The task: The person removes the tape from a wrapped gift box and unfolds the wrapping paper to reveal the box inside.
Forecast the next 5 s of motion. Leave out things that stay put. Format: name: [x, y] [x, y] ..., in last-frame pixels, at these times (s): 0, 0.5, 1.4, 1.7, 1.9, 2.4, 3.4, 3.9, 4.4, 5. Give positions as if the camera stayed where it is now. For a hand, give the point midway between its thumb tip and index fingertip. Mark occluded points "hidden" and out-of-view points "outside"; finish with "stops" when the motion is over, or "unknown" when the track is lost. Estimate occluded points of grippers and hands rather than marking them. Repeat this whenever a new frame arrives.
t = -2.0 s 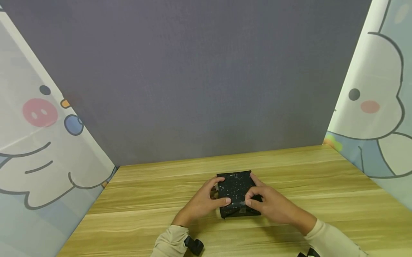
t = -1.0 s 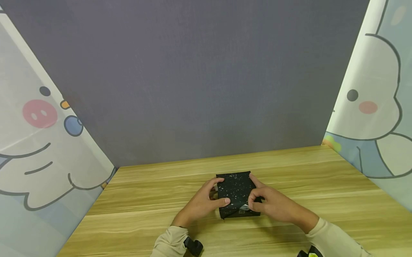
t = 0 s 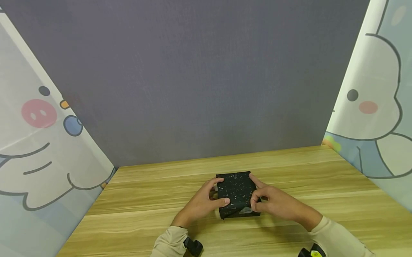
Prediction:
black speckled wrapping paper: [236, 193] [236, 194] [238, 196] [238, 195] [240, 194] [243, 193] [244, 194] [245, 194] stops
left hand: [227, 192] [227, 192] [226, 191] [226, 192] [224, 190] [223, 192] [228, 193] [231, 195] [233, 193] [236, 193]
right hand: [255, 213] [254, 211] [252, 203] [253, 199] [256, 194] [263, 186] [263, 186] [260, 185] stops

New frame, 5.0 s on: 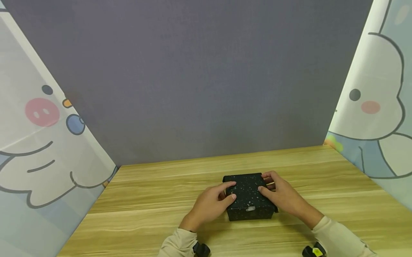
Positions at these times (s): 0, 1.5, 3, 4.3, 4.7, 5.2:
left hand: [238, 192] [229, 192] [227, 193] [227, 195] [226, 197] [226, 200]

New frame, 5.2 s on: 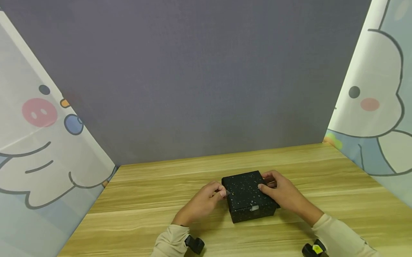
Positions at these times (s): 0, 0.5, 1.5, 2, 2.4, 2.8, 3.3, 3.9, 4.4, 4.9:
left hand: [225, 199] [225, 201] [221, 205] [219, 203] [219, 200] [217, 194] [225, 203] [231, 198] stops

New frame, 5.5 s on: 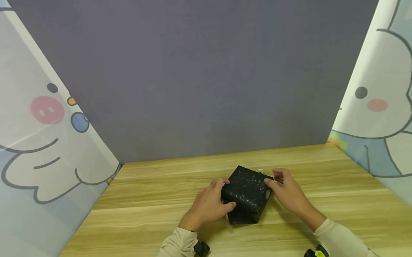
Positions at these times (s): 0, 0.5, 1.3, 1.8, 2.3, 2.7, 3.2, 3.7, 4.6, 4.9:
right hand: [272, 177] [275, 187] [268, 191] [268, 194] [270, 196] [272, 196] [274, 195] [274, 196] [271, 199] [271, 200]

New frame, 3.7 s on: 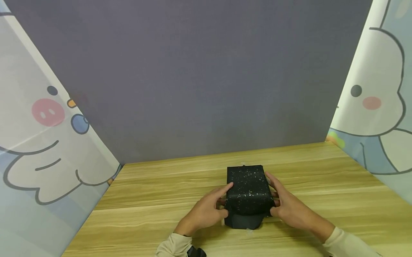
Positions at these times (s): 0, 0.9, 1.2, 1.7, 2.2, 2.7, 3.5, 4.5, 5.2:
black speckled wrapping paper: [248, 196] [248, 196] [247, 195] [246, 194] [244, 194] [243, 193] [240, 192] [233, 194] [228, 192]
left hand: [231, 201] [230, 200] [230, 199] [231, 196] [224, 192] [223, 188] [211, 179] [193, 181] [191, 190]

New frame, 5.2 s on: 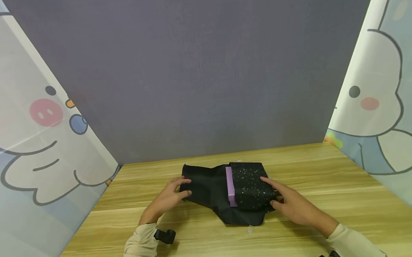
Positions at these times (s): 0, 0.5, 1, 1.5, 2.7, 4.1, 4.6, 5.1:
purple gift box: [231, 187] [231, 187] [231, 187] [231, 187] [231, 187] [233, 188] [240, 187] [240, 187]
left hand: [190, 190] [195, 201] [203, 205] [205, 207] [212, 210] [230, 202] [228, 206] [229, 207]
right hand: [268, 193] [269, 193] [269, 193] [269, 192] [267, 193] [265, 192] [268, 188] [276, 184]

